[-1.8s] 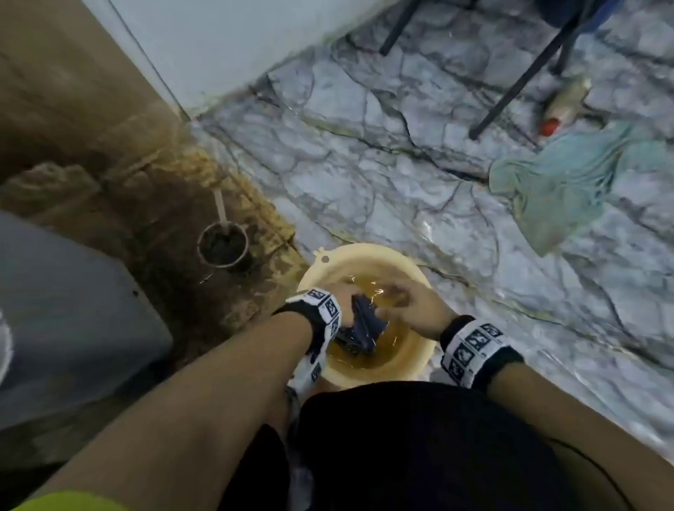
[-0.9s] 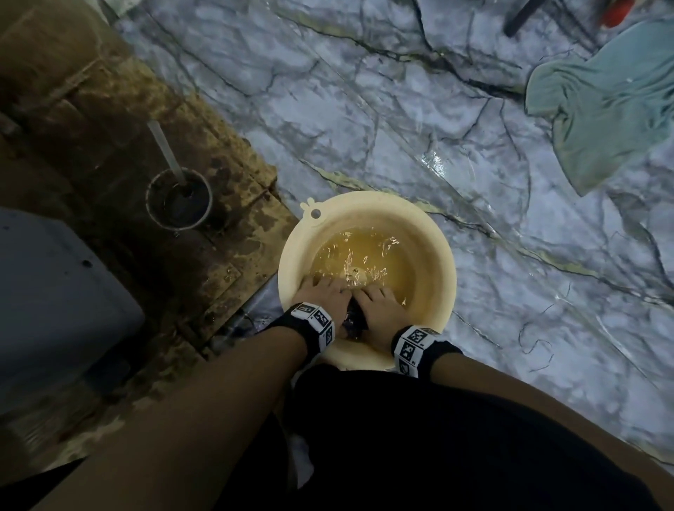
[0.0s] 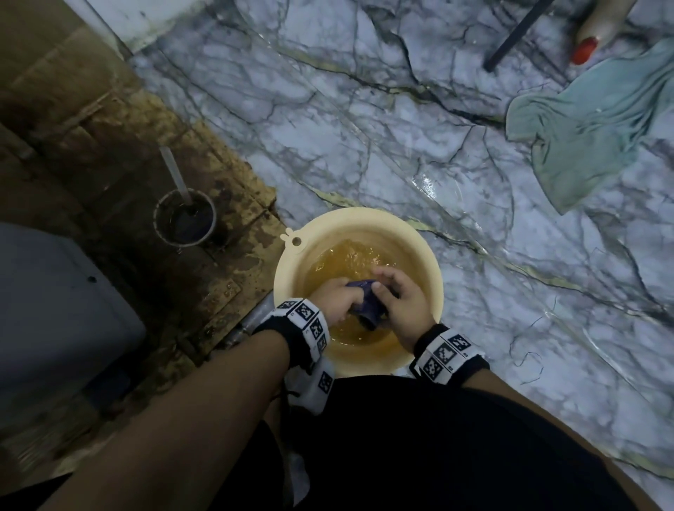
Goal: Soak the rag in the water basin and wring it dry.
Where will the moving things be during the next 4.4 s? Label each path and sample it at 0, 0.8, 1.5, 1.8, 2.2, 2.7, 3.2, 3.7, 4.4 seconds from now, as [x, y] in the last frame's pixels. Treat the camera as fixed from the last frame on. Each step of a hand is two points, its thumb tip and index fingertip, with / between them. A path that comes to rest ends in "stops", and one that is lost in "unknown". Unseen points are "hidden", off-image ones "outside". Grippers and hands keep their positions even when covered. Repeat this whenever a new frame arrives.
dark blue rag: [368, 302] [370, 284] [368, 295] [367, 289] [365, 282] [369, 296] [376, 301] [379, 260] outside
left hand: [363, 296]/[363, 297] [358, 256]/[357, 296] [359, 262]/[355, 297] [353, 257]/[352, 292] [357, 251]/[363, 283] [362, 257]/[354, 294] [374, 258]/[352, 290] [371, 271]/[369, 248] outside
right hand: [373, 286]/[370, 272] [364, 275]/[358, 270] [364, 260]/[370, 293] [368, 253]/[368, 287] [373, 253]/[363, 274] [372, 252]/[367, 290] [371, 273]/[372, 294] [391, 242]/[376, 247] unknown

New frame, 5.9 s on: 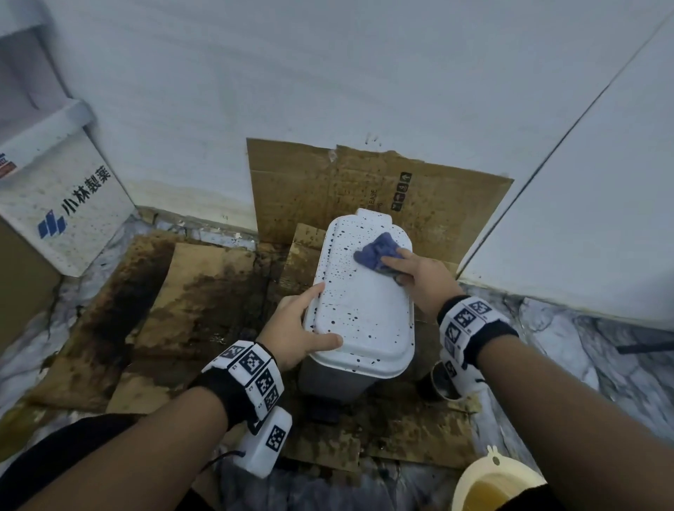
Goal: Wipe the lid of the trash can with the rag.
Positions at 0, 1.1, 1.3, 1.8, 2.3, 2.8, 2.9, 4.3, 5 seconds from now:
dark blue rag: [377, 255] [330, 244] [324, 270] [329, 323] [378, 349] [452, 347] [443, 355] [378, 338] [367, 292]
left hand: [340, 337]/[320, 281] [346, 338]/[325, 282] [343, 343]/[335, 300] [324, 369]/[320, 309] [325, 367]/[322, 307] [344, 336]/[324, 288] [361, 327]/[343, 280] [354, 332]/[341, 285] [341, 329]/[332, 281]
right hand: [402, 273]/[383, 257] [356, 259]/[325, 260] [353, 286]/[323, 278] [354, 346]/[334, 335] [409, 361]/[387, 365] [459, 357]/[461, 336] [447, 365]/[448, 342] [370, 329]/[363, 321] [361, 290]/[355, 286]

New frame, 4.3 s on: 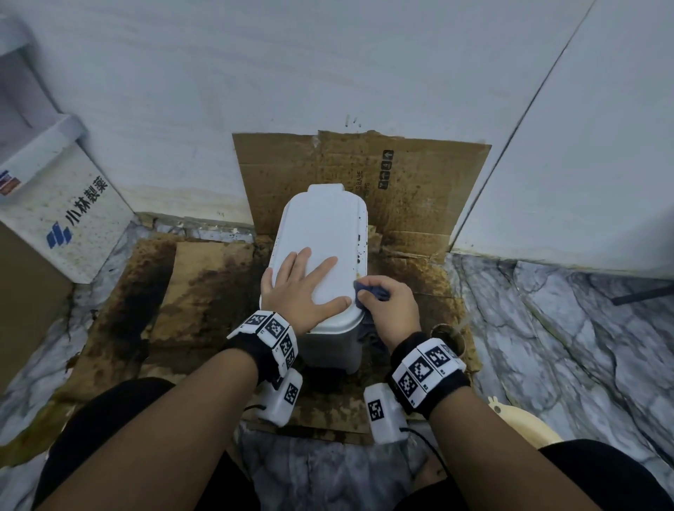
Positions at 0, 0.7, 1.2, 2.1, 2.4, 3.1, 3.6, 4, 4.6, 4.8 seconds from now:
dark blue rag: [370, 298] [356, 259] [340, 237] [324, 194] [332, 199] [347, 258] [355, 325] [378, 334] [361, 293] [362, 279]
left hand: [347, 295]/[332, 255] [335, 293]/[323, 253] [316, 290]/[304, 250] [297, 289]/[288, 249] [300, 291]/[291, 250] [313, 290]/[302, 250] [326, 292]/[313, 254] [336, 293]/[323, 254] stops
right hand: [362, 291]/[355, 285] [351, 258]/[345, 255] [337, 228]/[330, 229] [315, 183]/[311, 187] [326, 182]/[323, 186] [340, 240]/[338, 232] [343, 303]/[342, 292] [376, 320]/[371, 312] [358, 295]/[352, 282] [357, 283]/[350, 277]

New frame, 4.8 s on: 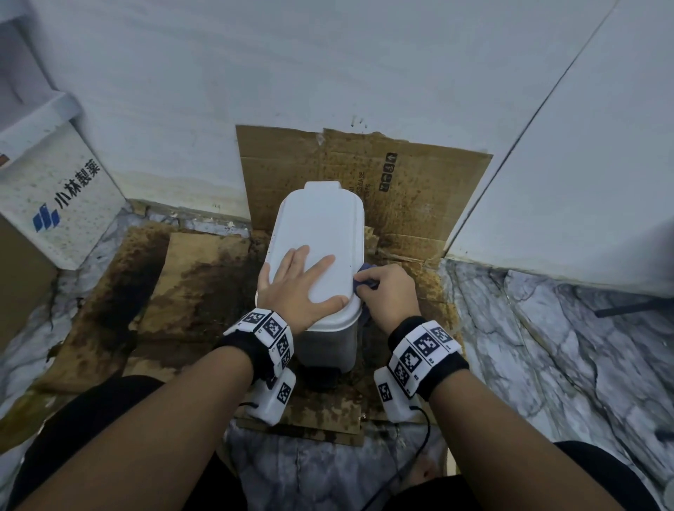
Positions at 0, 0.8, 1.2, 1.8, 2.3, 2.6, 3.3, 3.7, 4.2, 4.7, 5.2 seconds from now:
dark blue rag: [365, 279] [369, 246] [365, 219] [359, 193] [352, 234] [365, 281] [422, 344] [383, 328] [367, 330] [338, 324] [392, 341]
left hand: [345, 292]/[330, 252] [350, 295]/[336, 251] [344, 293]/[331, 251] [338, 294]/[325, 250] [352, 295]/[332, 250] [360, 301]/[329, 251] [357, 288]/[345, 248] [317, 300]/[318, 283] [312, 296]/[314, 278] [311, 285]/[318, 282] [312, 281]/[320, 293]
right hand: [361, 284]/[354, 277] [366, 234]/[362, 232] [359, 204]/[355, 204] [354, 184]/[351, 178] [355, 254]/[346, 245] [370, 303]/[359, 293] [422, 334]/[431, 307] [379, 344]/[390, 318] [366, 350]/[374, 320] [342, 347]/[340, 314] [389, 349]/[393, 316]

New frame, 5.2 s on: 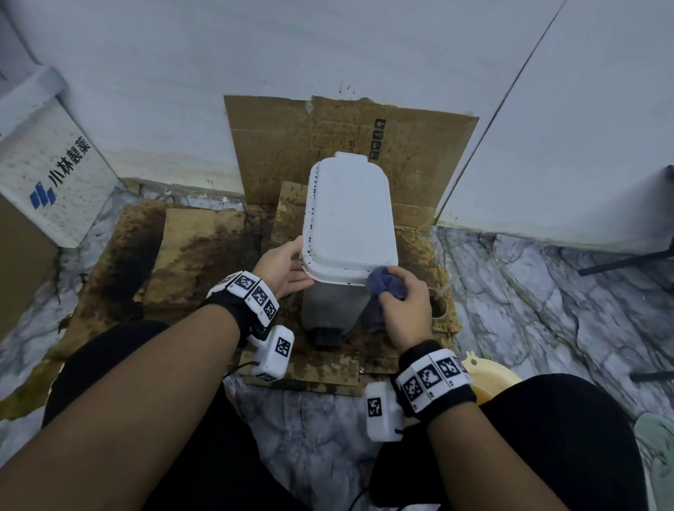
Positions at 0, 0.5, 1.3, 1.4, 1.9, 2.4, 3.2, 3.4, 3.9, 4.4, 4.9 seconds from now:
dark blue rag: [383, 288] [365, 285] [308, 281] [307, 282] [358, 307] [327, 305] [359, 234] [354, 226] [347, 161] [319, 192] [346, 266]
left hand: [307, 237]/[315, 248] [307, 239]/[313, 243] [304, 240]/[309, 254] [304, 241]/[309, 254] [304, 241]/[310, 251] [305, 239]/[310, 251] [306, 233]/[315, 247] [305, 234]/[313, 240] [305, 253]/[308, 238] [299, 255]/[307, 239] [307, 255]/[314, 239]
right hand: [381, 295]/[383, 266] [372, 292]/[370, 266] [317, 293]/[304, 283] [317, 297]/[301, 281] [362, 311]/[365, 283] [336, 308]/[338, 279] [364, 248]/[364, 229] [364, 244]/[362, 217] [351, 171]/[351, 151] [332, 203]/[317, 184] [369, 273]/[340, 262]

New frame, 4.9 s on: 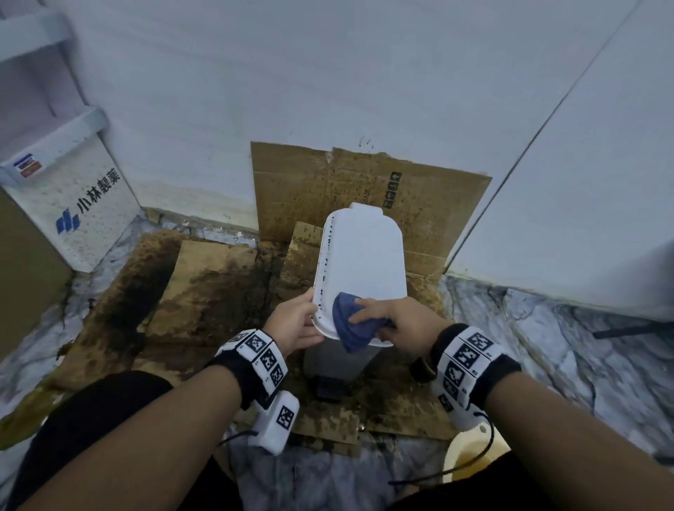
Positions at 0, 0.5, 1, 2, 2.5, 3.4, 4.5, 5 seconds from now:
dark blue rag: [355, 321] [383, 325] [342, 295] [319, 321] [345, 308] [368, 291] [358, 230] [360, 219]
left hand: [316, 306]/[324, 289] [337, 337]/[344, 303] [338, 295]/[331, 266] [317, 297]/[319, 289] [345, 303]/[349, 281] [376, 290]/[375, 272] [369, 225]/[369, 214] [369, 215]/[382, 212]
right hand: [378, 330]/[349, 317] [400, 336]/[384, 311] [351, 303]/[344, 274] [383, 297]/[389, 275] [415, 301]/[416, 277] [416, 289]/[426, 277] [413, 286]/[421, 272] [413, 287]/[420, 271]

